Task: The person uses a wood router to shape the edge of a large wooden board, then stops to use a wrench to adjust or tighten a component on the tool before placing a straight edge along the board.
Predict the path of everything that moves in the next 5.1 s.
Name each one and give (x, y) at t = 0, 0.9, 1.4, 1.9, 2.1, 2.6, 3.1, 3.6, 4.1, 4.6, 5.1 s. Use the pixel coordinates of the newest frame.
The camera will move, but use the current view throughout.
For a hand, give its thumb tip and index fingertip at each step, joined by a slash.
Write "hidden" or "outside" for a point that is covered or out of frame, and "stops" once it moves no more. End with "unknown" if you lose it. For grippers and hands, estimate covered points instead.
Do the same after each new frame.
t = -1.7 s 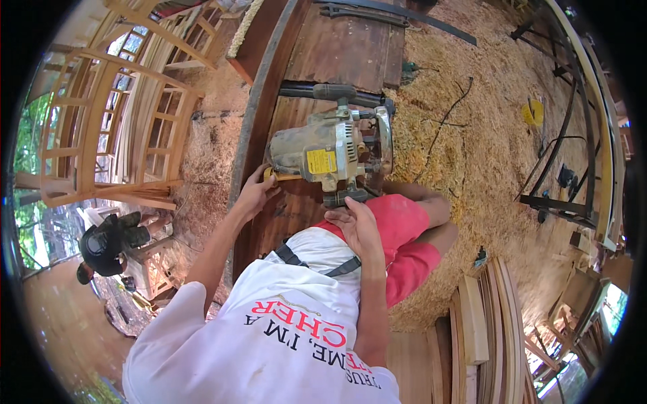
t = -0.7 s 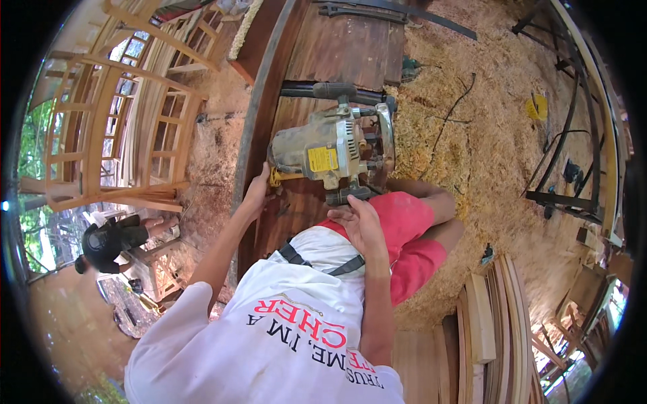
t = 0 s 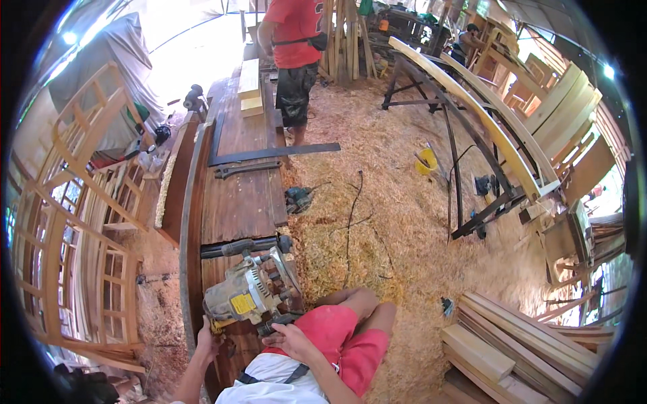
left hand: (206, 318)/(217, 321) (200, 323)/(215, 325) (204, 331)/(216, 333) (207, 328)/(217, 328) (204, 326)/(213, 325) (202, 331)/(210, 331) (203, 327)/(215, 326) (211, 326)/(219, 325) (212, 332)/(221, 330) (209, 332)/(220, 337) (207, 329)/(223, 335)

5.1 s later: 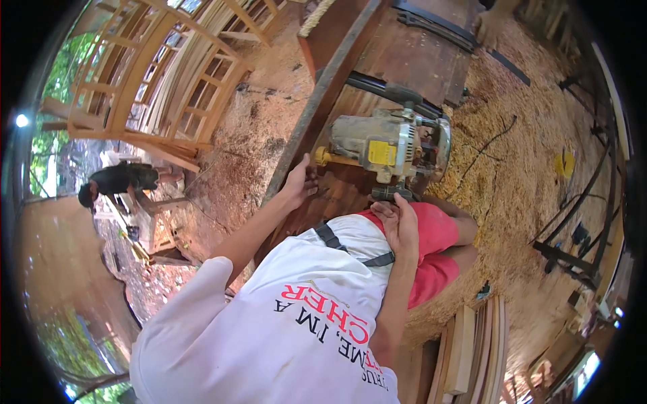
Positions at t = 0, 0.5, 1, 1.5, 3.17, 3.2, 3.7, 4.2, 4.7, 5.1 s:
left hand: (307, 156)/(319, 170) (322, 163)/(328, 162) (319, 154)/(329, 161) (318, 153)/(325, 152) (303, 152)/(315, 157) (304, 153)/(316, 158) (310, 155)/(317, 155) (313, 147)/(315, 138) (422, 104)/(419, 87) (407, 112)/(398, 97)
right hand: (397, 195)/(388, 197) (403, 194)/(391, 192) (404, 194)/(392, 192) (401, 194)/(389, 191) (399, 194)/(386, 193) (398, 194)/(385, 193) (399, 195)/(387, 193) (398, 194)/(390, 194) (402, 186)/(392, 180) (406, 194)/(400, 187)

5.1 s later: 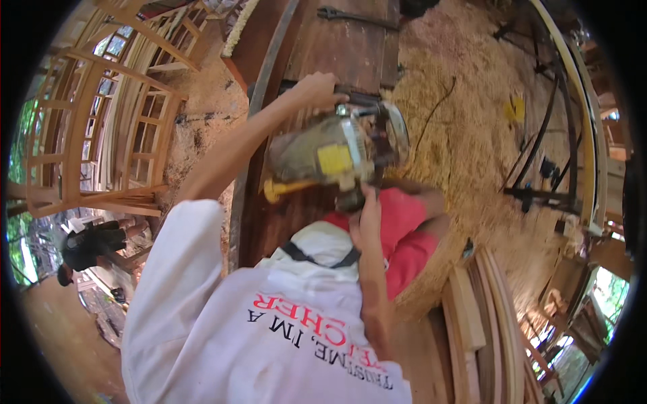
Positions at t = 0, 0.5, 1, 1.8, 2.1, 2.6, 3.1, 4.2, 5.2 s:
gray plunge router with yellow label and knob: (339, 148) (339, 146) (339, 147) (348, 149) (337, 154) (349, 144) (347, 137) (347, 146) (347, 143)
dark metal adjustable wrench: (358, 18) (358, 18) (358, 18) (356, 17) (353, 34) (386, 3) (444, 190) (464, 208) (410, 118)
left hand: (346, 105)/(333, 92) (350, 98)/(341, 86) (355, 74)/(342, 66) (354, 23)/(358, 10) (353, 37)/(353, 28) (386, 8)/outside (422, 196)/(437, 182) (368, 154)/(373, 115) (370, 150)/(357, 115)
right hand: (364, 187)/(357, 181) (359, 183)/(357, 175) (359, 191)/(358, 182) (355, 200)/(357, 192) (345, 204)/(356, 197) (332, 203)/(345, 194) (473, 195)/(477, 180) (517, 233)/(500, 247) (432, 96)/(436, 122)

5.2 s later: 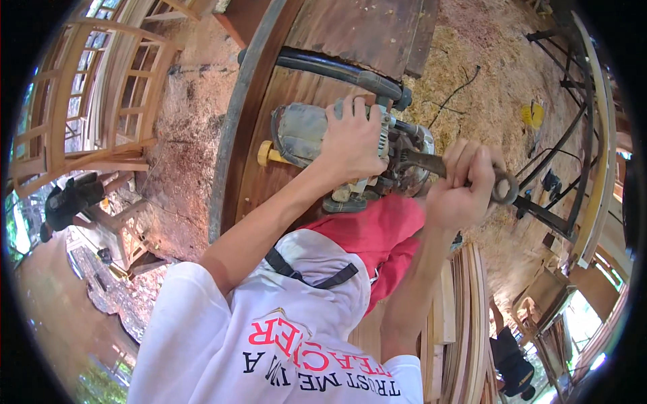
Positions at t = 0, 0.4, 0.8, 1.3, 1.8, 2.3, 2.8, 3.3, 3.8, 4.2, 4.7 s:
dark metal adjustable wrench: (445, 168) (406, 196) (430, 214) (440, 132) (427, 108) (399, 210) (456, 190) (428, 102) (402, 201) (443, 205) (428, 117)
right hand: (481, 149)/(474, 181) (399, 239)/(399, 245) (463, 248)/(449, 260) (464, 68)/(463, 85) (438, 43)/(440, 62) (386, 253)/(388, 258) (484, 159)/(487, 188) (433, 50)/(438, 65) (398, 252)/(400, 261) (466, 189)/(467, 215) (434, 66)/(441, 85)

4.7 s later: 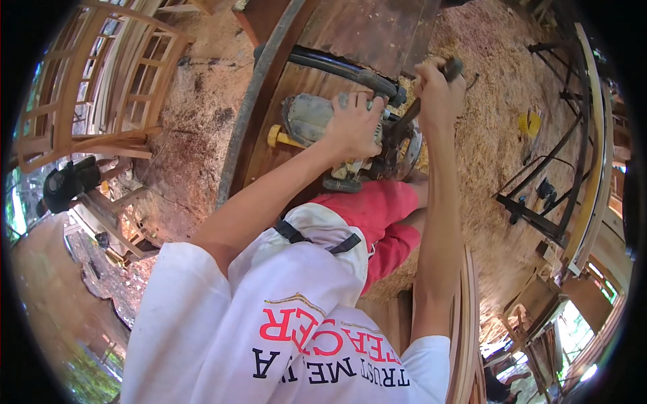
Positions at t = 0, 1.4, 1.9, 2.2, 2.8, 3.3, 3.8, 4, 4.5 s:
gray plunge router with yellow label and knob: (352, 132) (351, 132) (353, 133) (353, 132) (350, 135) (343, 136) (345, 143) stops
dark metal adjustable wrench: (416, 107) (383, 201) (436, 117) (417, 104) (401, 161) (390, 166) (380, 170) (380, 178) (381, 181)
left hand: (377, 145)/(375, 103) (377, 143)/(376, 103) (377, 144)/(376, 105) (377, 144)/(377, 103) (372, 144)/(375, 106) (347, 136)/(354, 113) (368, 157)/(366, 123) (366, 161)/(368, 127) (367, 159)/(371, 128)
right hand: (422, 65)/(427, 80) (362, 241)/(371, 263) (456, 84)/(468, 94) (423, 69)/(433, 78) (419, 138)/(403, 150) (345, 184)/(339, 187) (350, 188)/(341, 199) (361, 203)/(367, 213) (368, 208)/(370, 216)

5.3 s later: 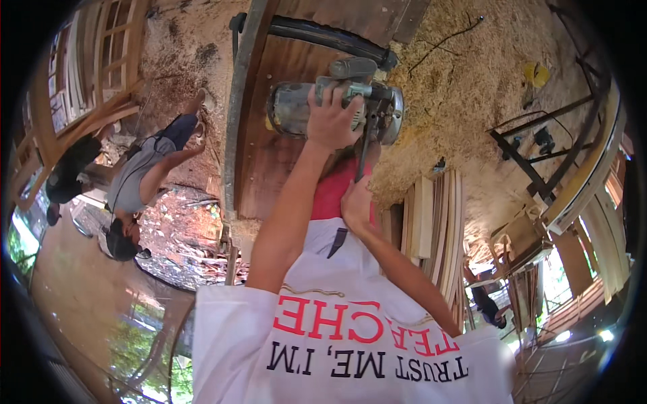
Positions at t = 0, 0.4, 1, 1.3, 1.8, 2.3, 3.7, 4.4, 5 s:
gray plunge router with yellow label and knob: (336, 111) (335, 110) (336, 104) (334, 103) (338, 101) (333, 104) (320, 99) stops
dark metal adjustable wrench: (364, 155) (365, 163) (358, 150) (356, 167) (311, 175) (327, 163) stops
left hand: (360, 124)/(359, 100) (356, 119)/(354, 91) (355, 111)/(356, 78) (354, 108)/(353, 71) (363, 105)/(364, 69) (362, 112)/(365, 77) (352, 105)/(353, 70) (350, 107)/(352, 74) (356, 101)/(354, 68)
right hand: (349, 181)/(357, 181) (359, 175)/(367, 173) (343, 187)/(349, 183) (345, 199)/(352, 194) (324, 195)/(325, 183) (378, 104)/(381, 101) (359, 88)/(361, 87) stops

